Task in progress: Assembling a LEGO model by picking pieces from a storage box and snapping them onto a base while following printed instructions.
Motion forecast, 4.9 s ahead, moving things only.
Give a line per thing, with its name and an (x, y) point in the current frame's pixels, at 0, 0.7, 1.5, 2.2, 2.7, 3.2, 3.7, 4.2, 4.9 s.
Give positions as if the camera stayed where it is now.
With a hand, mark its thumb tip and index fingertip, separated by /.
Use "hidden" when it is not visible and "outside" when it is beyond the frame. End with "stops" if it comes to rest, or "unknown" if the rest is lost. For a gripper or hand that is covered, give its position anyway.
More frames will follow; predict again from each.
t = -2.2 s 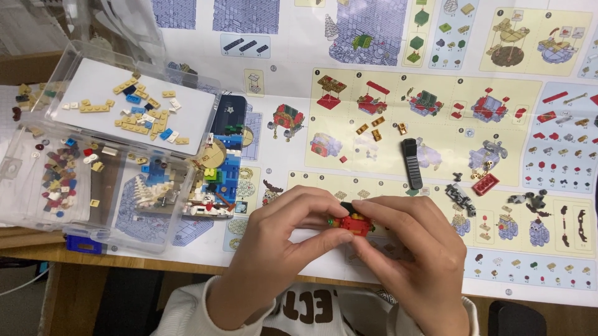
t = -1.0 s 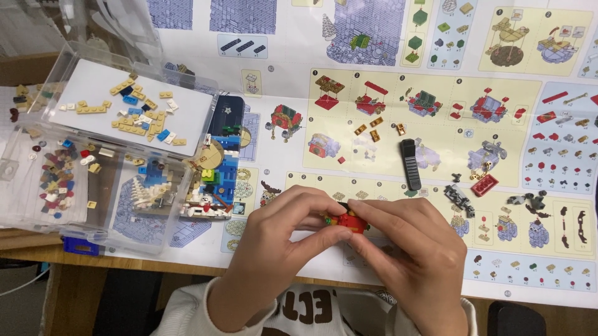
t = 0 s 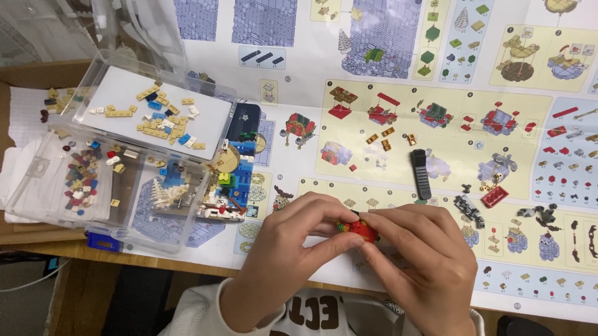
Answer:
red and green LEGO sleigh model: (360, 229) (360, 229) (345, 215) (351, 213) (350, 214) (350, 218) (358, 220) stops
red LEGO tile with wreath print: (494, 196) (494, 196) (494, 196) (499, 200) (528, 200) (435, 230) (401, 206) (401, 205) (412, 209)
left hand: (357, 239)/(356, 220) (357, 240)/(357, 221) (342, 229)/(357, 220) (349, 229)/(357, 212) (347, 232)/(357, 212) (344, 233)/(355, 217) (352, 234)/(362, 214) (354, 233)/(360, 205) (358, 239)/(360, 208)
right hand: (363, 235)/(366, 217) (361, 237)/(368, 219) (405, 215)/(404, 194) (491, 210)/(502, 190) (546, 204)/(536, 195) (451, 210)/(443, 203) (416, 213)/(408, 191) (405, 219)/(404, 190) (411, 212)/(406, 198)

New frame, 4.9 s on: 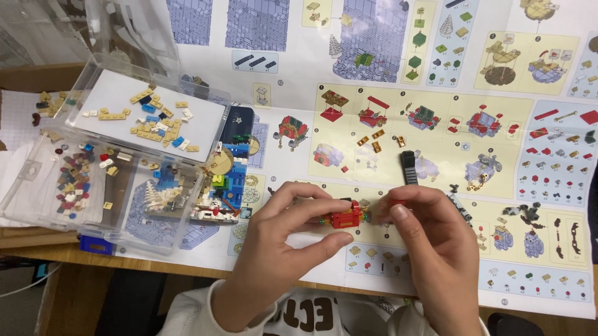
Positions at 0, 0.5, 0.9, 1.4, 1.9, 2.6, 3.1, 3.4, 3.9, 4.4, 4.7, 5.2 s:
red and green LEGO sleigh model: (344, 215) (335, 208) (334, 204) (336, 204) (334, 204) (332, 207) (331, 209) (330, 206) (344, 210) (336, 209) (338, 215) (338, 216)
red LEGO tile with wreath print: (397, 205) (357, 221) (337, 219) (333, 219) (330, 219) (332, 223) (330, 224) (332, 216) (338, 226) (330, 223) stops
left hand: (346, 235)/(347, 205) (328, 225)/(335, 199) (320, 223)/(332, 197) (328, 228)/(333, 204) (328, 228)/(331, 209) (328, 231)/(331, 215) (325, 229)/(323, 210) (324, 226)/(313, 185) (321, 226)/(322, 187) (314, 220)/(323, 191) (319, 226)/(330, 194) (320, 226)/(330, 197)
right hand: (396, 209)/(392, 196) (355, 230)/(362, 220) (347, 221)/(351, 212) (350, 218)/(358, 215) (348, 223)/(355, 220) (350, 226)/(358, 226) (344, 227)/(363, 201) (346, 224)/(360, 166) (342, 235)/(355, 201) (331, 230)/(343, 202) (337, 240)/(350, 214) (334, 236)/(347, 212)

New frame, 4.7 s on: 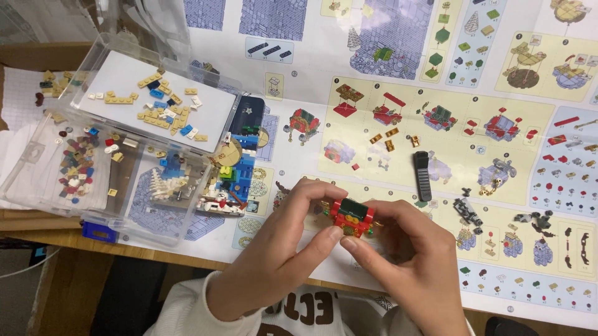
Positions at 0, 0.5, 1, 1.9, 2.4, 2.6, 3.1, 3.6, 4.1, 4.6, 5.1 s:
red and green LEGO sleigh model: (351, 217) (351, 217) (343, 206) (342, 200) (338, 208) (342, 209) stops
red LEGO tile with wreath print: (349, 229) (347, 229) (339, 216) (341, 212) (341, 218) stops
small gold LEGO piece: (415, 141) (415, 141) (415, 141) (409, 140) (352, 205) (357, 206) hidden hidden hidden hidden (353, 205)
black brick separator: (422, 175) (422, 175) (422, 175) (430, 163) (421, 172) stops
left hand: (335, 228)/(345, 195) (334, 227)/(344, 197) (327, 218)/(338, 194) (327, 216)/(346, 194) (329, 219)/(343, 194) stops
right hand: (348, 241)/(362, 215) (345, 237)/(359, 213) (359, 235)/(370, 194) (417, 144)/(417, 139) (357, 213)/(361, 199) (366, 210)/(363, 197) (371, 212)/(361, 201) (379, 209)/(379, 203) (367, 219)/(367, 206) (362, 224)/(360, 208) (366, 211)/(360, 204)

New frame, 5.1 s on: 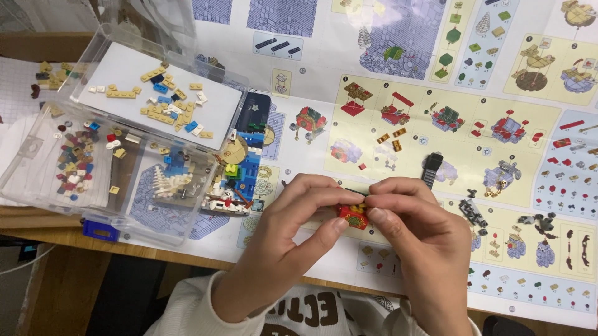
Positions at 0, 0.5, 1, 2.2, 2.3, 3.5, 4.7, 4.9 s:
left hand: (340, 222)/(360, 201) (339, 216)/(356, 199) (337, 216)/(356, 200) (342, 221)/(356, 203) (342, 221)/(359, 209) (342, 226)/(355, 216) (338, 220)/(350, 201) (338, 222)/(354, 210)
right hand: (374, 211)/(368, 204) (362, 230)/(369, 195) (356, 224)/(366, 203) (356, 225)/(369, 204) (356, 224)/(370, 204) (351, 226)/(359, 208) (364, 228)/(371, 200) (361, 236)/(379, 182)

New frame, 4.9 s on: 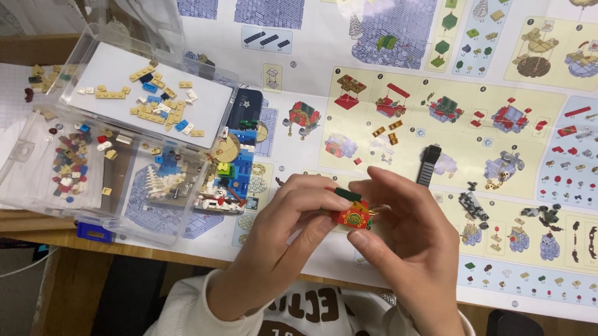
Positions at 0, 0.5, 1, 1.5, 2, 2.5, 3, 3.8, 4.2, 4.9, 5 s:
red and green LEGO sleigh model: (352, 209) (340, 206) (340, 205) (342, 213) (340, 211) (348, 213) (345, 211) (352, 219) (353, 224) (358, 208) (357, 206)
red LEGO tile with wreath print: (354, 219) (342, 219) (339, 220) (344, 231) hidden hidden hidden hidden hidden hidden hidden
small gold LEGO piece: hidden (352, 210) (350, 210) (355, 223) (352, 221) hidden hidden hidden hidden hidden hidden
left hand: (328, 218)/(344, 206) (328, 219)/(339, 186) (327, 219)/(337, 183) (332, 238)/(335, 183) (345, 236)/(334, 183) (351, 236)/(352, 211) (352, 236)/(341, 188) (355, 247)/(349, 194) (352, 254)/(349, 207) (343, 229)/(354, 184) (341, 227)/(352, 184)
right hand: (354, 232)/(372, 176) (343, 227)/(365, 187) (345, 229)/(363, 176) (351, 236)/(364, 188) (369, 214)/(366, 208) (365, 211)/(361, 212) (365, 224)/(360, 209) (367, 234)/(364, 223) (373, 242)/(364, 231) (363, 222)/(368, 217) (361, 221)/(368, 216)

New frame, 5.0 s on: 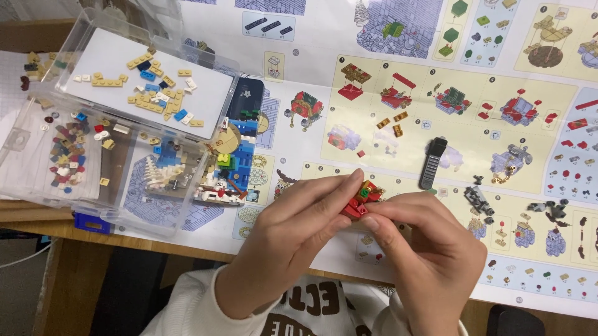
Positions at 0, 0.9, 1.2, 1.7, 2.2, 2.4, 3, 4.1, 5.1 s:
red and green LEGO sleigh model: (363, 199) (360, 186) (359, 186) (361, 197) (359, 198) (357, 196) (352, 184) (346, 184) (346, 193)
left hand: (346, 220)/(358, 175) (334, 205)/(348, 166) (336, 207)/(349, 166) (334, 213)/(359, 173) (328, 210)/(357, 172) (329, 210)/(354, 170) (328, 200)/(348, 162) (327, 198)/(330, 146) (344, 204)/(352, 167)
right hand: (366, 214)/(373, 209) (362, 202)/(365, 198) (359, 203)/(367, 198) (361, 210)/(375, 187) (357, 212)/(376, 190) (355, 214)/(374, 191) (348, 202)/(365, 178) (342, 202)/(357, 159) (354, 204)/(364, 191)

